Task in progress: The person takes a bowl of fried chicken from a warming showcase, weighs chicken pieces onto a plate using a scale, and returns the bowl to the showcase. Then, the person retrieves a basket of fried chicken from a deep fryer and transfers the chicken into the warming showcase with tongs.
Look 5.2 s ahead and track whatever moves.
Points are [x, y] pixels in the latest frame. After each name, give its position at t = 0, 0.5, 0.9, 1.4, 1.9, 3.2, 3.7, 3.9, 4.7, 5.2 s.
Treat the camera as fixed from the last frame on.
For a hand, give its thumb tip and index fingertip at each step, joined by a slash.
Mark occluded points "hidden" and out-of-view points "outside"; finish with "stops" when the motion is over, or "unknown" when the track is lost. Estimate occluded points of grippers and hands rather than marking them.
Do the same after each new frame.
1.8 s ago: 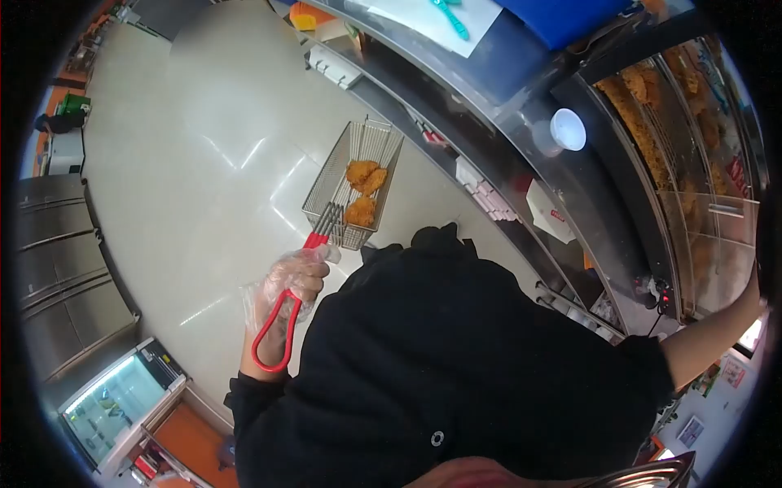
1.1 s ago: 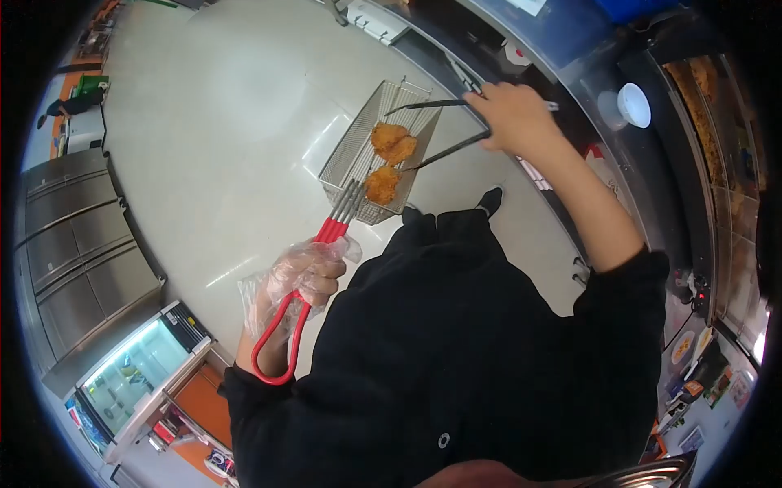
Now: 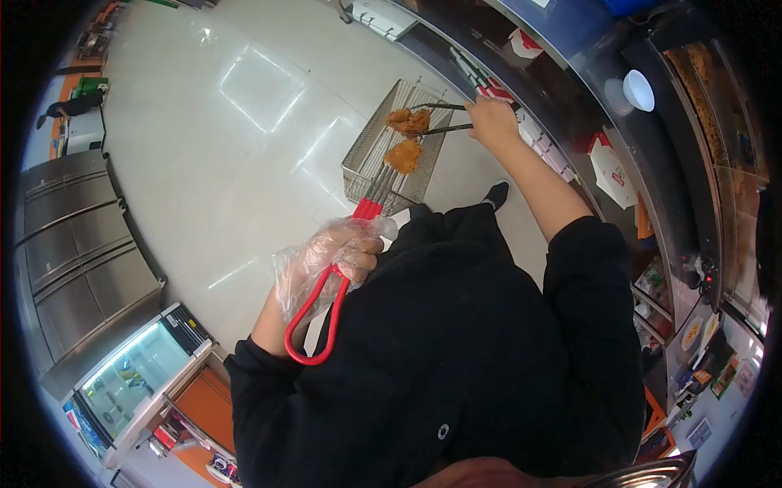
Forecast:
wire fryer basket with red handle: [396, 149] [408, 154] [410, 133] [436, 109] [486, 131] [486, 135] [487, 134] [477, 131] [465, 162] [481, 180]
black tongs: [452, 117] [456, 116] [458, 87] [638, 74] hidden hidden [738, 184] [538, 135] [488, 133] [502, 135]
pair of fried chicken pieces: [409, 121] [419, 129] [405, 97] [506, 18] hidden hidden hidden hidden hidden hidden
fried chicken piece: [404, 156] [428, 157] [426, 123] [464, 88] [497, 123] [496, 128] [499, 120] [491, 116] [446, 137] [446, 124]
left hand: [367, 226]/[386, 227] [333, 237]/[361, 233] [325, 215]/[346, 215] [313, 224]/[324, 220] [386, 191]/[389, 197] [414, 185]/[420, 192] [403, 222]/[418, 225] [410, 239]/[430, 238] [393, 249]/[413, 254] [395, 242]/[405, 249]
right hand: [474, 128]/[474, 105] [477, 120]/[476, 106] [486, 96]/[475, 76] [677, 132]/[681, 91] unknown

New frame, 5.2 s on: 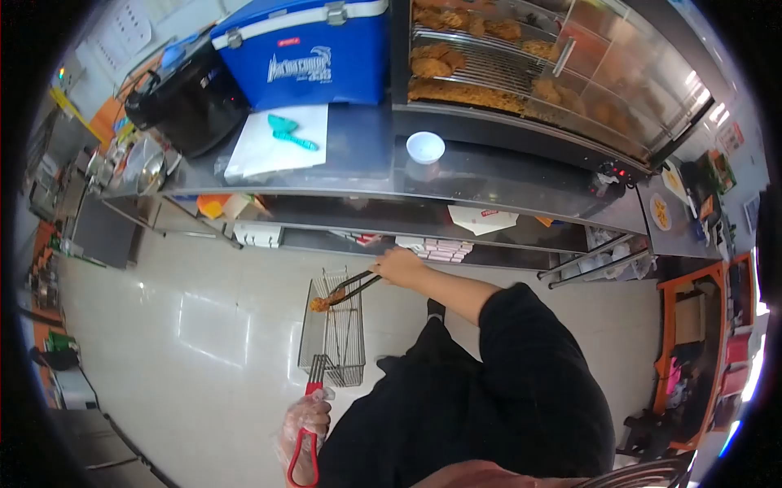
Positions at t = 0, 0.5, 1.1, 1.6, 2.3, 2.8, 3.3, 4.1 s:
wire fryer basket with red handle: [332, 332] [324, 321] [333, 318] hidden hidden hidden hidden [105, 320]
black tongs: [357, 283] [534, 50] outside [582, 57] [540, 31] [428, 1] [272, 55] [98, 232]
fried chicken piece: [325, 301] [427, 19] outside outside hidden hidden hidden hidden
sliding glass showcase door: [611, 79] [611, 79] [611, 79] [611, 79] [568, 68] [521, 59] hidden hidden
left hand: [310, 394]/[316, 394] [307, 370]/[308, 373] [314, 363]/[317, 364] unknown
right hand: [386, 273]/[381, 268] [606, 97]/[597, 53] outside [596, 107]/[620, 91] [520, 68]/[533, 46] [398, 49]/[417, 26] [262, 92]/[264, 76] [93, 235]/[94, 236]

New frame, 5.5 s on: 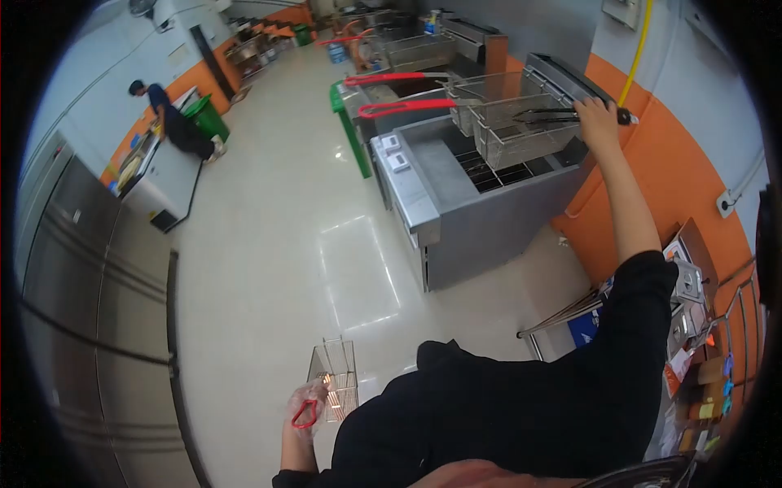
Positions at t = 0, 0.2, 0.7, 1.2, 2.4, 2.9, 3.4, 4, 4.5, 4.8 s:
wire fryer basket with red handle: [332, 381] [309, 319] [281, 179] [305, 95] [412, 80] [438, 59] [439, 64] [435, 65] [435, 65] hidden
black tongs: [568, 116] [528, 115] [513, 115] [513, 115] [513, 115] hidden hidden hidden hidden hidden
left hand: [314, 382]/[323, 379] [272, 315]/[282, 314] [231, 168]/[242, 166] [223, 72]/[230, 74] [320, 33]/[321, 37] [350, 32]/[353, 34] [354, 35]/[357, 36] [347, 70]/[349, 74] [329, 180]/[327, 185] [383, 242]/[385, 256]
right hand: [586, 114]/[581, 101] [549, 97]/[543, 91] [548, 82]/[538, 61] [433, 308]/[430, 313] [340, 41]/[340, 39] [367, 34]/[366, 32] [373, 40]/[372, 37] [319, 140]/[324, 134] [274, 247]/[280, 242] [297, 362]/[299, 364]

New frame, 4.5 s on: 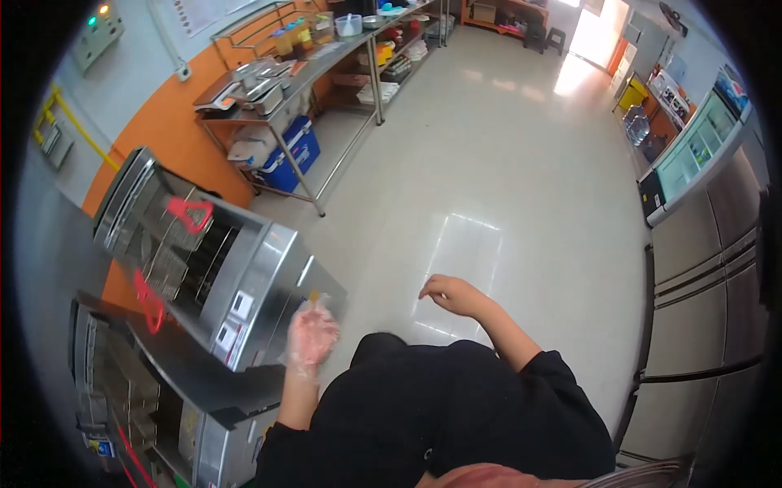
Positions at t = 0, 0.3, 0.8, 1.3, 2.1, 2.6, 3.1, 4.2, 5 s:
left hand: [311, 308]/[319, 302] [330, 185]/[339, 176] [436, 71]/[436, 77] [388, 107]/[382, 111] [441, 35]/[439, 40] outside outside outside outside
right hand: [435, 292]/[424, 294] [489, 237]/[489, 240] [530, 233]/[527, 238] [505, 84]/[504, 85] [500, 72]/[498, 74] [484, 29]/[483, 31] [466, 30]/[465, 33] [449, 24]/[448, 27] [449, 15]/[447, 16]

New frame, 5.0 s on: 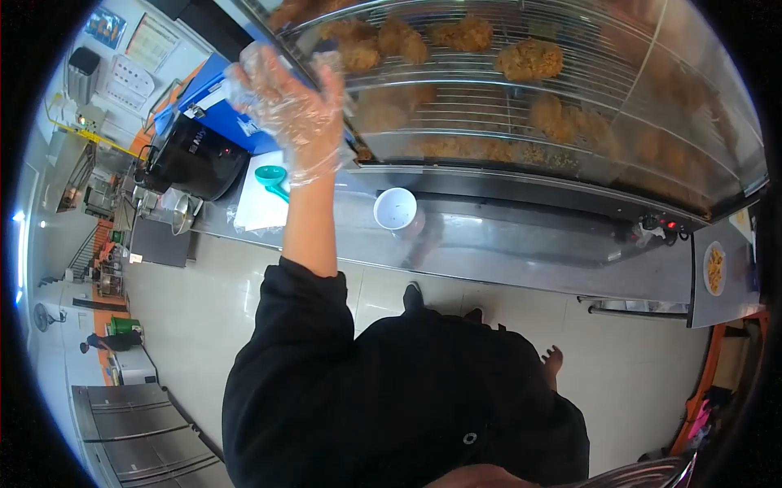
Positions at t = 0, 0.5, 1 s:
sliding glass showcase door: [489, 79] [523, 70] [523, 70]
left hand: [333, 60]/[266, 44] [459, 181]/[438, 135] [427, 201]/[419, 171]
right hand: [553, 348]/[555, 341] [585, 288]/[592, 277] [513, 297]/[515, 287]

